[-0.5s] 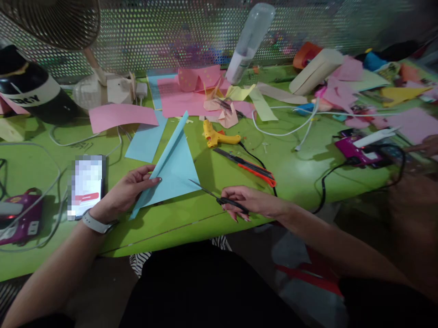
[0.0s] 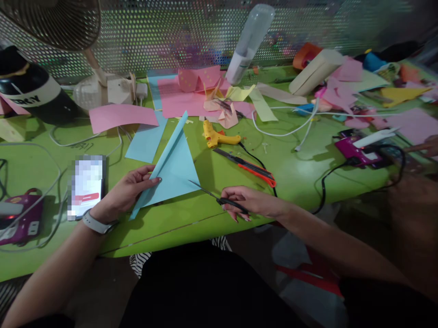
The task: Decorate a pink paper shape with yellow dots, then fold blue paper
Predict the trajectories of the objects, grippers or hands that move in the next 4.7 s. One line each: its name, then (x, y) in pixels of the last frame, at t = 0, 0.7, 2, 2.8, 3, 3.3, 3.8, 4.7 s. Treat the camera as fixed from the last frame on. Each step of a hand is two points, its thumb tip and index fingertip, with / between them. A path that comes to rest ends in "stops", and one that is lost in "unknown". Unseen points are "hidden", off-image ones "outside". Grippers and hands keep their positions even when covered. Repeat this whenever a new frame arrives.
folded light blue paper triangle: (173, 170) (173, 171) (175, 173) (179, 176) stops
black-handled scissors: (220, 199) (221, 199) (215, 200) (210, 200) (208, 200) (208, 200) (205, 201) (203, 201)
left hand: (160, 181)/(162, 171) (162, 182)/(163, 171) (162, 183)/(162, 173) (164, 188)/(169, 173) (165, 189)/(170, 175) (165, 190)/(170, 175) (166, 191)/(172, 176) (165, 192)/(173, 177)
right hand: (219, 208)/(225, 207) (218, 208)/(226, 206) (216, 213)/(223, 207) (209, 215)/(218, 208) (206, 214)/(215, 208) (205, 215)/(216, 207) (203, 215)/(212, 208) (201, 216)/(211, 208)

